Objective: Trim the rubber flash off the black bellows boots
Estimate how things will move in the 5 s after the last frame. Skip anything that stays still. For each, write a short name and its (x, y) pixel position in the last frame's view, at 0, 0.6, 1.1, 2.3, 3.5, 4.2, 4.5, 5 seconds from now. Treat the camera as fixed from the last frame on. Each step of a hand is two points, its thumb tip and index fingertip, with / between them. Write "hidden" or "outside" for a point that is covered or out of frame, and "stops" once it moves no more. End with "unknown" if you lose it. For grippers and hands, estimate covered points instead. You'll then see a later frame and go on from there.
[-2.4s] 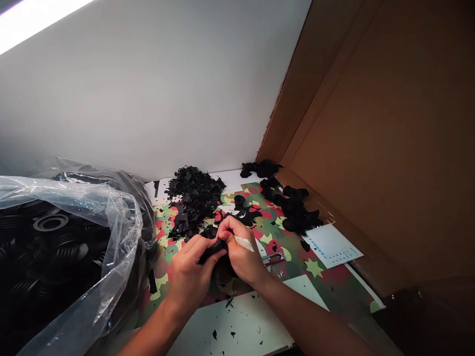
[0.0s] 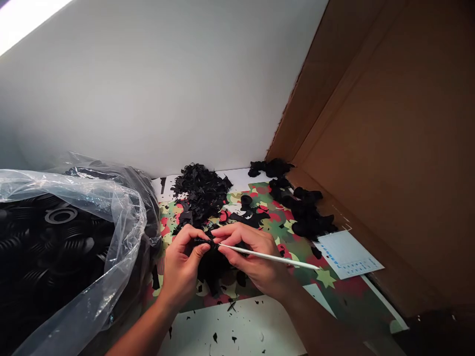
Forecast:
white stick trimming tool: (267, 257) (262, 280) (271, 236) (262, 273) (265, 266) (277, 240) (279, 236) (268, 259)
black rubber bellows boot: (209, 243) (209, 245) (211, 248) (204, 248) (205, 253) (215, 246) (214, 240) (212, 235)
left hand: (208, 240)/(208, 244) (208, 240)/(208, 242) (215, 248)/(215, 249) (215, 247)/(213, 248) (218, 252)/(215, 257) (219, 252)/(216, 242) (219, 248)/(212, 222) (216, 243)/(208, 233)
right hand: (222, 247)/(226, 257) (222, 243)/(213, 252) (236, 219)/(235, 227) (221, 252)/(219, 261) (221, 254)/(222, 263) (241, 218)/(242, 226) (243, 216)/(247, 227) (222, 242)/(224, 248)

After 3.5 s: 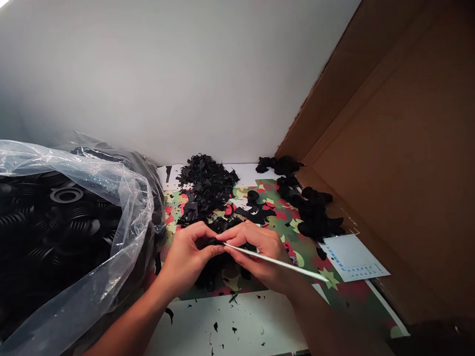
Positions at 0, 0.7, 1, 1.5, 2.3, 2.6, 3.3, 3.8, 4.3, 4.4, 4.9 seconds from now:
white stick trimming tool: (275, 261) (287, 236) (290, 232) (278, 254) (280, 209) (278, 227) (243, 263) (228, 255) (284, 211) (287, 212) (268, 223)
black rubber bellows boot: (212, 243) (222, 237) (222, 231) (220, 225) (196, 217) (207, 221) (226, 230) (227, 228) (250, 213) (250, 215) (224, 236)
left hand: (225, 243)/(220, 248) (226, 243)/(223, 233) (227, 239)/(220, 213) (223, 234)/(215, 224) (196, 217)/(190, 211) (207, 217)/(203, 213) (225, 232)/(224, 218) (229, 235)/(219, 204) (228, 237)/(223, 259) (225, 237)/(222, 256) (230, 247)/(228, 222)
right hand: (228, 245)/(229, 254) (250, 211)/(250, 219) (253, 209)/(256, 220) (231, 233)/(232, 239) (262, 212)/(266, 220) (256, 213)/(245, 217) (235, 224)/(231, 231) (236, 227)/(233, 227) (247, 207)/(246, 212) (248, 211)/(244, 215) (232, 232)/(233, 231)

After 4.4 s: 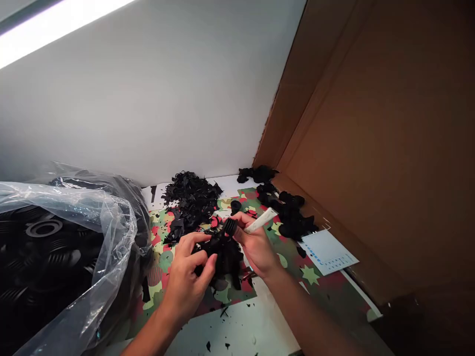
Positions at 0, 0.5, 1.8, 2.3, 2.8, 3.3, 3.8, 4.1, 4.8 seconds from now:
white stick trimming tool: (260, 221) (246, 233) (262, 247) (257, 255) (257, 247) (257, 232) (270, 261) (253, 281) (268, 246)
black rubber bellows boot: (230, 227) (208, 251) (203, 255) (201, 257) (208, 264) (203, 258) (205, 250) (202, 246) (175, 254)
left hand: (211, 252)/(210, 272) (214, 260)/(211, 237) (210, 256)/(208, 262) (210, 257)/(206, 266) (215, 261)/(214, 263) (208, 266)/(206, 252) (209, 259)/(204, 244) (198, 247)/(201, 237) (182, 268)/(185, 247)
right hand: (226, 224)/(226, 228) (213, 246)/(217, 245) (220, 246)/(221, 249) (215, 255)/(219, 263) (225, 232)/(222, 238) (227, 226)/(232, 234) (229, 228)/(217, 239) (222, 234)/(220, 251) (243, 219)/(241, 229)

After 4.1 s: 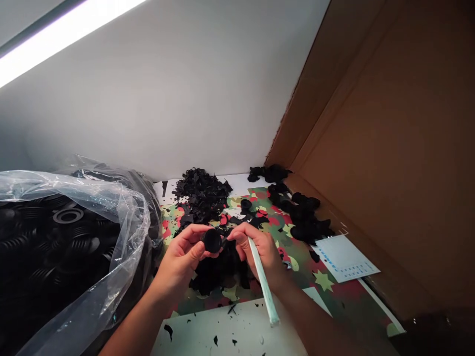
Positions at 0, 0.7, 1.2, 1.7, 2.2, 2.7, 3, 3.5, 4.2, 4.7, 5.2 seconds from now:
white stick trimming tool: (263, 279) (279, 245) (251, 272) (285, 240) (265, 263) (240, 268) (225, 277) (258, 237) (261, 229) (250, 248) (285, 262)
black rubber bellows boot: (212, 240) (187, 246) hidden hidden hidden hidden hidden hidden hidden hidden hidden
black rubber bellows boot: hidden hidden hidden (216, 262) (206, 248) (208, 251) (210, 254) (222, 249) (215, 241) (217, 238) (212, 238)
left hand: (209, 241)/(211, 232) (194, 261)/(196, 240) (158, 247)/(165, 231) (214, 269)/(216, 263) (212, 254)/(212, 239) (220, 256)/(214, 249) (219, 256)/(222, 248) (226, 246)/(228, 252) (223, 248)/(215, 236) (217, 245)/(210, 236) (215, 244)/(203, 233)
right hand: (233, 230)/(229, 247) (254, 217)/(251, 226) (219, 242)/(232, 251) (271, 208)/(247, 205) (226, 240)/(227, 242) (211, 248)/(212, 246) (218, 246)/(219, 258) (227, 232)/(230, 241) (233, 220)/(229, 233) (227, 230)/(226, 239) (242, 237)/(231, 234)

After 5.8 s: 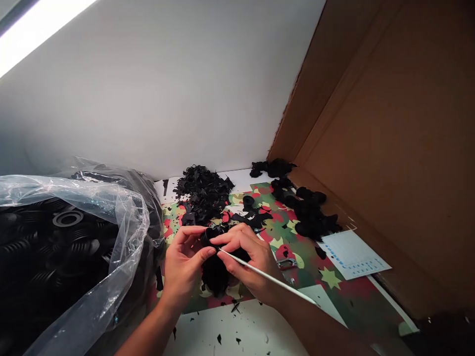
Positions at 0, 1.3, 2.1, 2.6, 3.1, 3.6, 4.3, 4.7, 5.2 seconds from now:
white stick trimming tool: (265, 275) (270, 230) (227, 272) (231, 277) (240, 264) (263, 220) (275, 231) (259, 244) (237, 253)
black rubber bellows boot: (209, 239) (209, 236) (212, 242) (212, 246) (223, 251) (220, 264) (204, 238) (214, 247) (221, 256)
left hand: (216, 246)/(203, 232) (205, 234)/(203, 223) (224, 252)/(210, 227) (215, 249)/(219, 235) (223, 251)/(228, 240) (219, 261)/(222, 253) (202, 244)/(200, 231) (204, 241)/(211, 240) (218, 252)/(219, 247)
right hand: (220, 251)/(224, 259) (244, 221)/(227, 229) (214, 244)/(212, 239) (220, 241)/(210, 237) (235, 238)/(233, 248) (242, 220)/(243, 228) (253, 218)/(242, 225) (226, 239)/(225, 239) (237, 243)/(228, 252)

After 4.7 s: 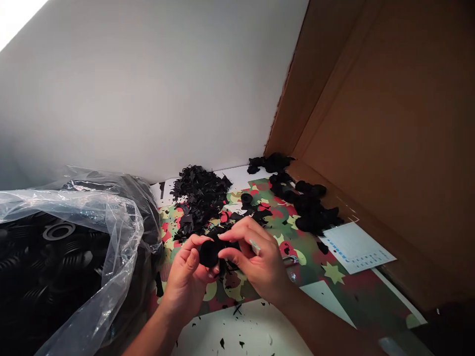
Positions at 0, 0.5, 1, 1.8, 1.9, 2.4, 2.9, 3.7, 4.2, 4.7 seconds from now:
white stick trimming tool: (256, 247) (234, 257) (241, 248) (249, 265) (249, 271) (243, 245) (251, 232) (308, 228) (290, 257) (274, 284)
black rubber bellows boot: (209, 253) (218, 261) (185, 243) (197, 254) (197, 254) (210, 254) (213, 256) (209, 260) (210, 270) (206, 266)
left hand: (198, 248)/(207, 245) (214, 258)/(216, 251) (172, 231)/(185, 239) (185, 241)/(200, 248) (185, 242)/(200, 246) (221, 264)/(207, 245) (220, 264)/(209, 250) (216, 263)/(209, 255) (219, 269)/(215, 267) (219, 264)/(214, 270)
right hand: (221, 244)/(220, 243) (234, 246)/(225, 256) (224, 251)/(229, 262) (216, 257)/(211, 257) (216, 262)/(204, 255) (211, 255)/(218, 259) (221, 244)/(225, 262) (268, 229)/(259, 240) (222, 257)/(226, 254) (220, 274)/(219, 282)

